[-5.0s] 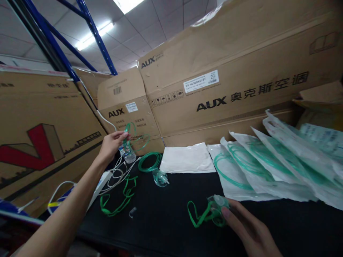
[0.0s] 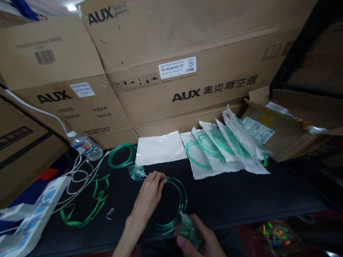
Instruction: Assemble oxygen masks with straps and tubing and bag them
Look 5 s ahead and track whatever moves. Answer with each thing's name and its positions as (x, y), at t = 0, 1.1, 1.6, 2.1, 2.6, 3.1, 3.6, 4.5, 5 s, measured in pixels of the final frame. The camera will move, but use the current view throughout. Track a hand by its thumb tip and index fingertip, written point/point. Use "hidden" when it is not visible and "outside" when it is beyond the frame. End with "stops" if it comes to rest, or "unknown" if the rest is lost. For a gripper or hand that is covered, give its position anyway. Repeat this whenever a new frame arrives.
oxygen mask with green strap: (189, 231) (189, 197) (194, 207) (186, 196) (187, 195) (191, 194) (183, 188) hidden hidden
left hand: (164, 179)/(166, 178) (174, 191)/(179, 188) (179, 196)/(182, 193) (177, 196)/(180, 192) (176, 196)/(181, 191) (169, 192)/(169, 176) (152, 203)/(149, 189) (154, 190)/(158, 187) (162, 184)/(161, 180)
right hand: (179, 234)/(179, 231) (181, 197)/(184, 204) (187, 195)/(187, 199) (182, 199)/(181, 201) (181, 196)/(180, 201) (181, 192)/(181, 197) (177, 184)/(181, 189) (168, 193)/(174, 172) (174, 184)/(175, 180)

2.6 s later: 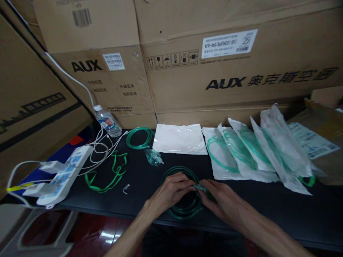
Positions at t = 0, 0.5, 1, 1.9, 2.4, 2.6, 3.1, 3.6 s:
oxygen mask with green strap: (206, 193) (213, 193) (206, 185) hidden hidden (196, 180) (218, 193) (220, 195)
coiled green tubing: (181, 193) (184, 198) (184, 195) (185, 201) (184, 194) (183, 196) (192, 191) (192, 179)
left hand: (195, 190)/(199, 186) (187, 184)/(189, 168) (166, 190)/(163, 176) (170, 178)/(173, 176) (178, 174)/(177, 170) (177, 176)/(179, 175) (181, 184)/(177, 193) (175, 175)/(175, 180)
right hand: (200, 192)/(198, 196) (202, 188)/(200, 192) (200, 179)/(202, 185) (185, 184)/(192, 166) (190, 177)/(191, 173) (188, 180)/(190, 174) (202, 176)/(207, 183) (215, 175)/(206, 173)

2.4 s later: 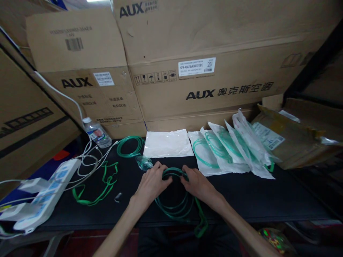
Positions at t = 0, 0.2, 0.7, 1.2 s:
oxygen mask with green strap: hidden (185, 180) (202, 187) (203, 188)
coiled green tubing: (175, 194) (174, 196) (180, 189) (180, 178)
left hand: (168, 176)/(168, 173) (167, 178)/(169, 177) (171, 184)/(167, 193) (165, 177)/(165, 181)
right hand: (179, 178)/(180, 174) (178, 180)/(179, 176) (188, 174)/(193, 180) (198, 171)/(192, 171)

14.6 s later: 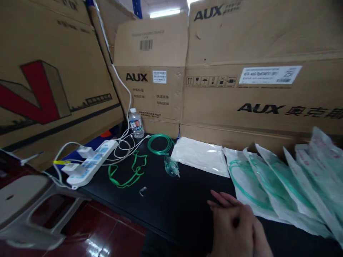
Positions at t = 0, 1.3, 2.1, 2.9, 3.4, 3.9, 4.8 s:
clear green oxygen mask: (171, 167) (167, 176) (170, 177) (173, 179) (191, 196) (217, 220) (233, 236)
clear green oxygen mask: hidden (165, 178) (165, 180) (167, 178) hidden hidden (174, 181)
small metal nose clip: (143, 191) (147, 193) hidden hidden hidden hidden (219, 219)
left hand: (244, 205)/(254, 234) (149, 197)/(152, 191) (158, 185)/(161, 181) unknown
right hand: (241, 205)/(219, 197) (169, 181)/(167, 172) (171, 179)/(171, 171) (177, 180)/(180, 171) unknown

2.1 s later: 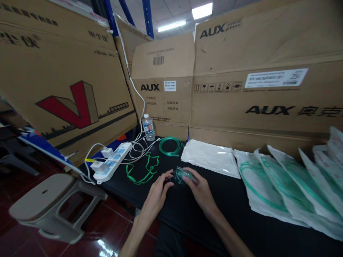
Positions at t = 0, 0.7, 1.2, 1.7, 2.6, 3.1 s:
clear green oxygen mask: (183, 176) (185, 178) (204, 193) (231, 216) (247, 232) (248, 232)
clear green oxygen mask: (178, 178) (179, 176) hidden hidden (187, 178) (187, 178)
right hand: (184, 177)/(183, 170) (189, 179)/(192, 170) unknown

